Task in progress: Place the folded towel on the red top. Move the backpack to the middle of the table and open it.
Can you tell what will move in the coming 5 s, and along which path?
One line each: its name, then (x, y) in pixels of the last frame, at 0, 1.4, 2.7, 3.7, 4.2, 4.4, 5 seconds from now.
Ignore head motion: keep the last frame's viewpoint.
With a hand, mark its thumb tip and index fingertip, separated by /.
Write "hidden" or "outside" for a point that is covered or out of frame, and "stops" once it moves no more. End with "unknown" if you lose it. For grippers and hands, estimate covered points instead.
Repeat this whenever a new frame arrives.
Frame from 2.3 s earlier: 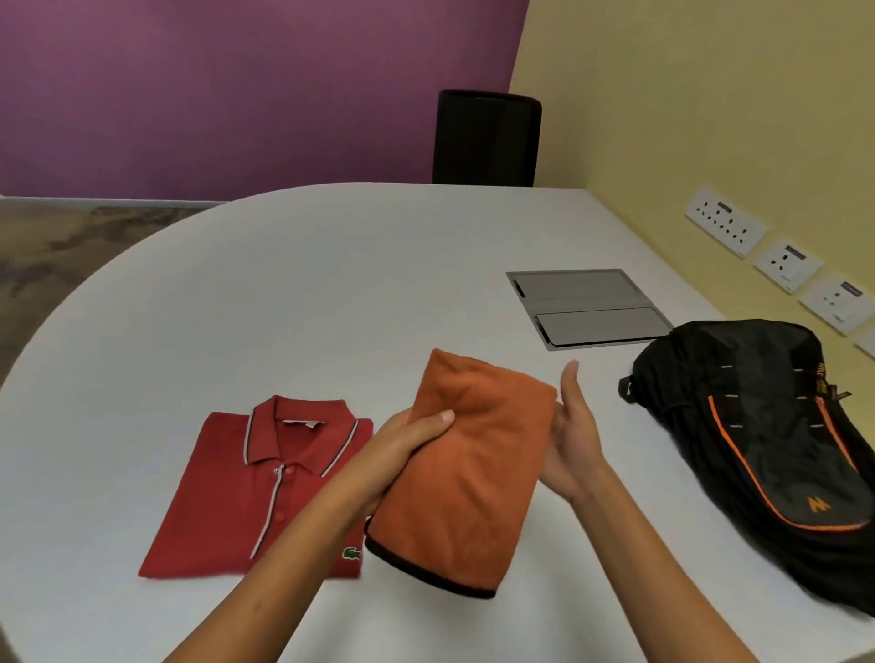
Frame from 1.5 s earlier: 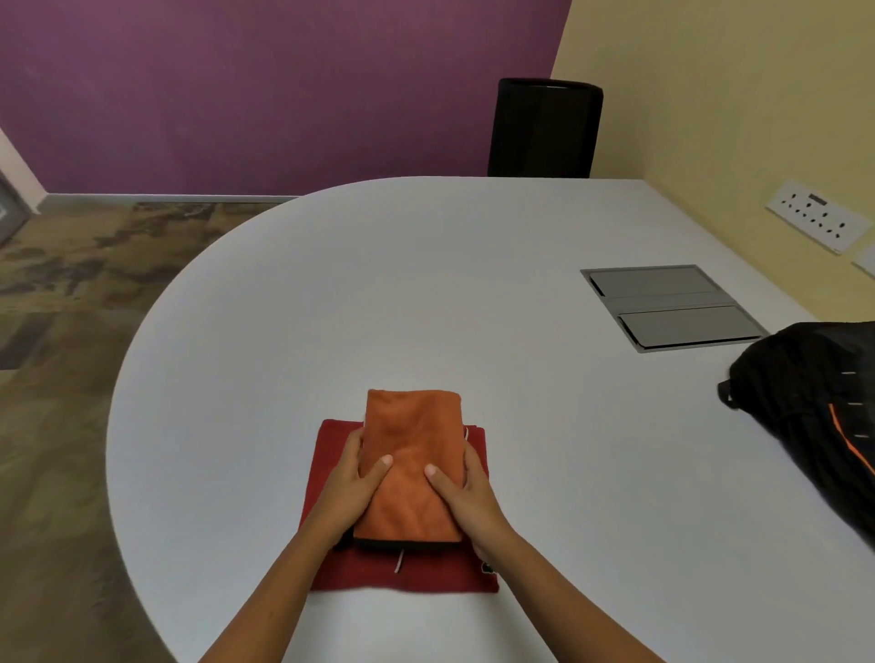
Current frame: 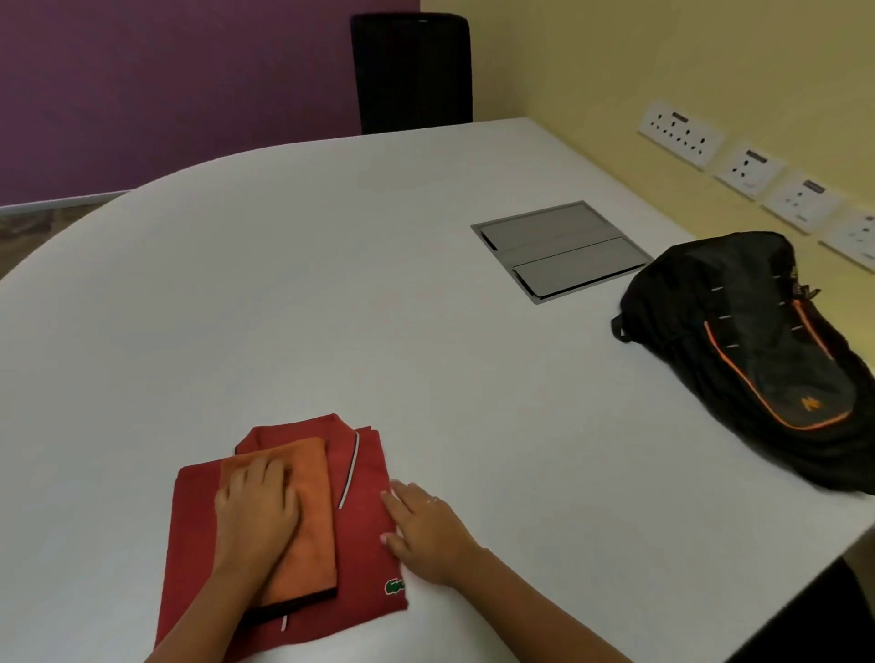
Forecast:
black and orange backpack: (755, 349) (829, 334) (633, 403) (608, 378) (637, 366) (638, 371) (658, 406)
left hand: (288, 488)/(287, 477) (713, 368)/(679, 378) (486, 409)/(468, 419) (631, 376)/(602, 383) (615, 375)/(621, 386) (614, 375)/(619, 388) (666, 442)/(659, 469)
right hand: (389, 522)/(395, 481) (779, 411)/(775, 411) (591, 502)/(565, 469) (634, 357)/(634, 341) (636, 361)/(639, 360) (648, 387)/(645, 384) (672, 489)/(671, 481)

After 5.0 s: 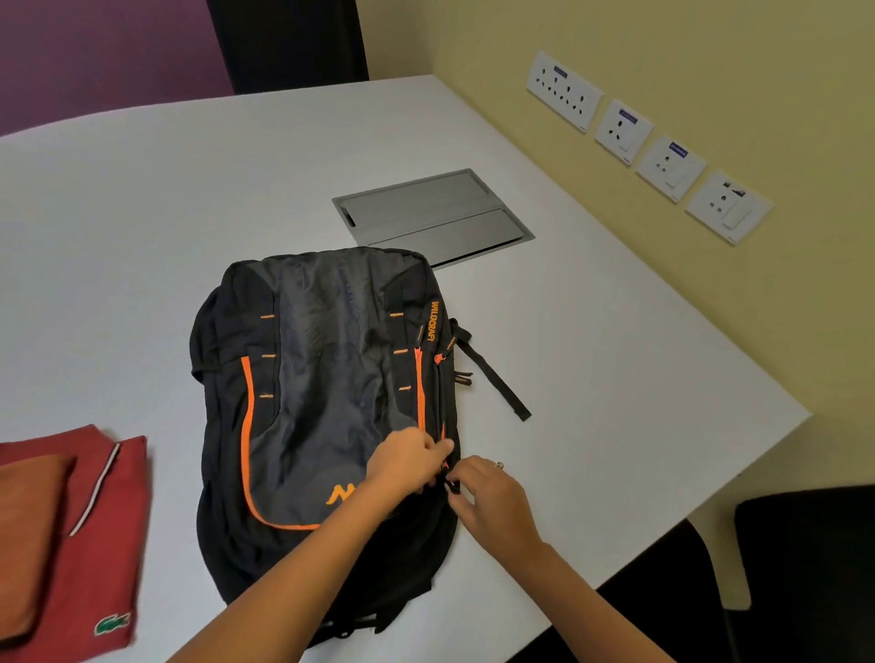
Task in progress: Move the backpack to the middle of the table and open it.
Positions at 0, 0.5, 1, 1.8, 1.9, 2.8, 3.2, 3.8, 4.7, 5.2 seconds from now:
black and orange backpack: (328, 424) (333, 415) (335, 416) (352, 411) (353, 412) (371, 428) (371, 435) (366, 432) (377, 392) (409, 332)
left hand: (449, 444)/(434, 475) (425, 503)/(418, 535) (371, 560)/(354, 585) (206, 608)/(210, 608) (205, 610)/(207, 611) (158, 446)/(155, 451) (170, 349)/(173, 349) (195, 496)/(216, 452) (209, 581)/(265, 552) (330, 409)/(379, 353)
right hand: (448, 496)/(447, 488) (442, 484)/(448, 493) (418, 494)/(425, 508) (336, 529)/(342, 508) (258, 579)/(271, 549) (259, 556)/(261, 539) (265, 556)/(266, 543) (239, 653)/(284, 578) (374, 576)/(361, 543) (544, 347)/(510, 307)

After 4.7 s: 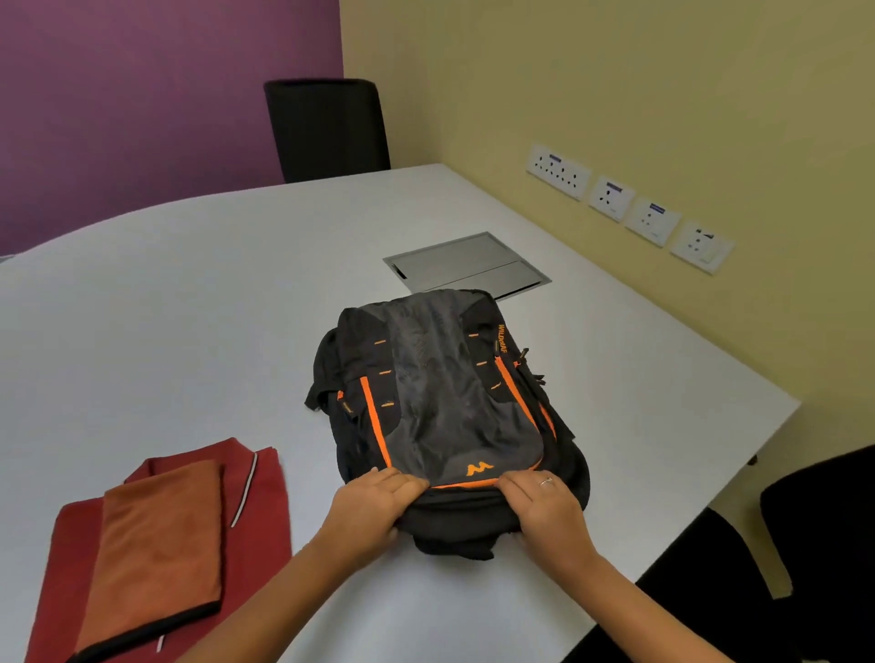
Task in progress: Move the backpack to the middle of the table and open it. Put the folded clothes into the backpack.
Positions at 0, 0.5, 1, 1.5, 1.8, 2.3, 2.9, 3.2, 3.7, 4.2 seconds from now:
black and orange backpack: (440, 413) (473, 354) (548, 391) (553, 393) (546, 397) (545, 391) (551, 385) (549, 387) (574, 378) (574, 378)
left hand: (393, 522)/(428, 500) (515, 355)/(539, 319) (592, 277)/(612, 247) (679, 322)/(652, 268) (629, 274)/(641, 243) (549, 272)/(539, 275) (460, 232)/(454, 237) (497, 249)/(475, 234) (305, 394)/(290, 373) (196, 509)/(169, 489)
right hand: (519, 507)/(499, 489) (632, 315)/(610, 290) (655, 219)/(628, 214) (704, 274)/(654, 213) (717, 248)/(645, 232) (669, 325)/(633, 312) (708, 310)/(666, 316) (644, 351)/(616, 314) (437, 381)/(424, 366) (371, 493)/(384, 468)

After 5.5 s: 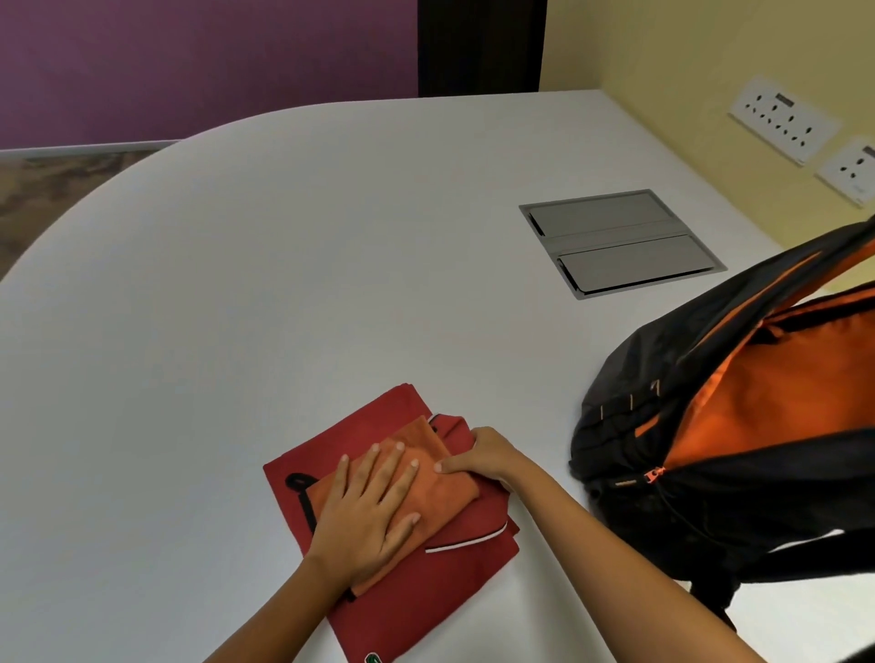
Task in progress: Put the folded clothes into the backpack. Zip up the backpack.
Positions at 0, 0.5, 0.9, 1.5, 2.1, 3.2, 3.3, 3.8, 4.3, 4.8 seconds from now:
orange towel: (396, 503) (386, 534) (392, 532) (821, 125) hidden outside outside outside hidden hidden
red polo shirt: (394, 526) (388, 554) (402, 578) (803, 274) outside outside outside outside hidden hidden
black and orange backpack: (738, 417) (738, 417) (738, 417) (738, 417) (685, 418) (740, 428) (739, 431) (730, 431) (732, 417) (713, 414)
left hand: (413, 517)/(409, 472) (400, 532)/(402, 484) (386, 509)/(389, 459) (558, 412)/(530, 369) (803, 229)/(776, 222) (867, 214)/(831, 241) (869, 213)/(836, 241) outside (723, 397)/(723, 413) (652, 485)/(642, 491)
right hand: (433, 471)/(445, 456) (430, 506)/(418, 464) (437, 476)/(407, 445) (798, 100)/(780, 18) outside outside outside outside outside outside

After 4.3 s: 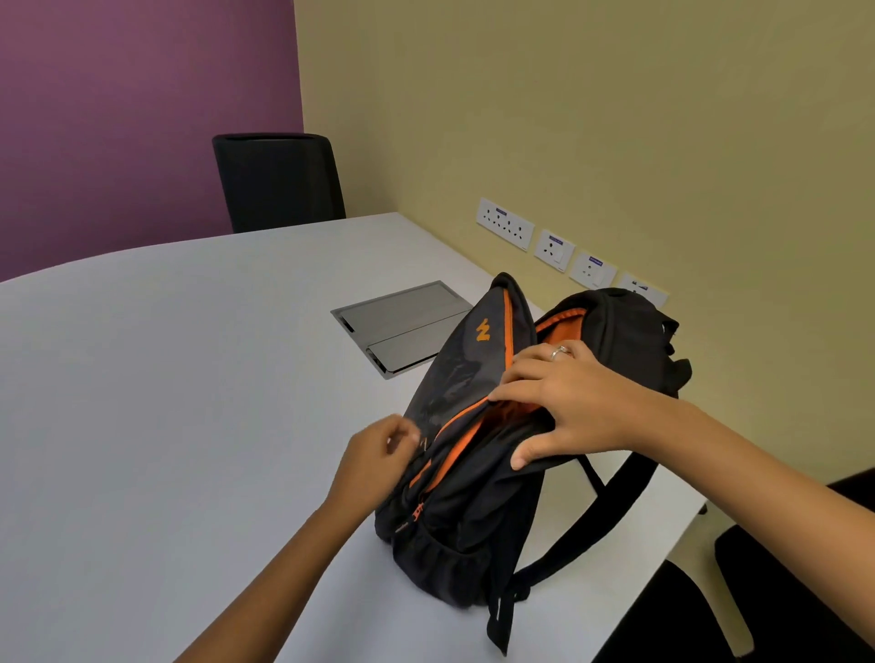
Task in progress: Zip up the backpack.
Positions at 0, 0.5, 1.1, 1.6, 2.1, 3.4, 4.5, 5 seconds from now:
black and orange backpack: (509, 444) (506, 447) (504, 443) (499, 445) (497, 441) (439, 446) (423, 451) (343, 462)
left hand: (416, 431)/(420, 443) (412, 522)/(405, 530) (445, 448)/(443, 462) (485, 354)/(501, 385) (487, 410)/(469, 417) (340, 328)/(365, 328) (419, 373)/(408, 380) (309, 393)/(335, 380)
right hand: (511, 461)/(487, 398) (500, 455)/(495, 423) (490, 441)/(487, 401) (496, 390)/(496, 386) (529, 345)/(524, 342) (504, 388)/(496, 377) (527, 359)/(526, 351) (446, 426)/(444, 419)

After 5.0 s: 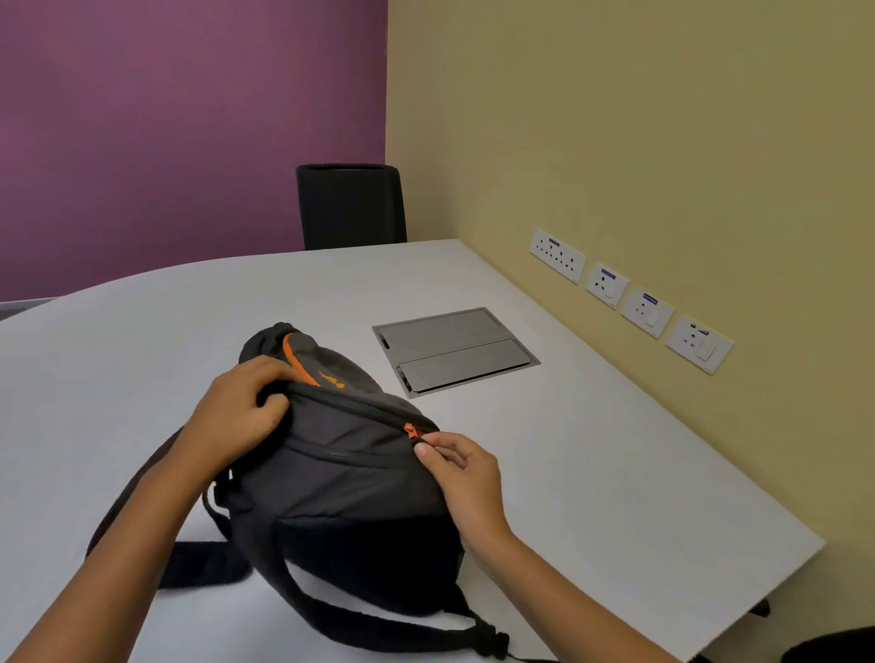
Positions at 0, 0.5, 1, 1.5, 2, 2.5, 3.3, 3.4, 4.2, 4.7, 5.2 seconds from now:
black and orange backpack: (342, 472) (330, 481) (336, 474) (332, 475) (332, 473) (331, 473) (336, 477) (337, 477) (337, 477) (335, 479) (304, 478)
left hand: (285, 393)/(311, 384) (365, 426)/(351, 431) (364, 423)/(352, 427) (363, 425)/(351, 430) (354, 433)/(342, 438) (353, 438)/(341, 441) (356, 436)/(342, 442) (356, 437)/(342, 443) (355, 437)/(343, 443) (356, 445)/(346, 448) (213, 377)/(215, 402)
right hand: (418, 447)/(420, 440) (426, 431)/(425, 427) (466, 461)/(465, 459) (447, 447)/(446, 449) (452, 428)/(449, 423) (417, 494)/(433, 463) (404, 440)/(408, 447) (402, 441)/(406, 449) (442, 456)/(446, 447) (463, 477)/(462, 474) (279, 505)/(327, 432)

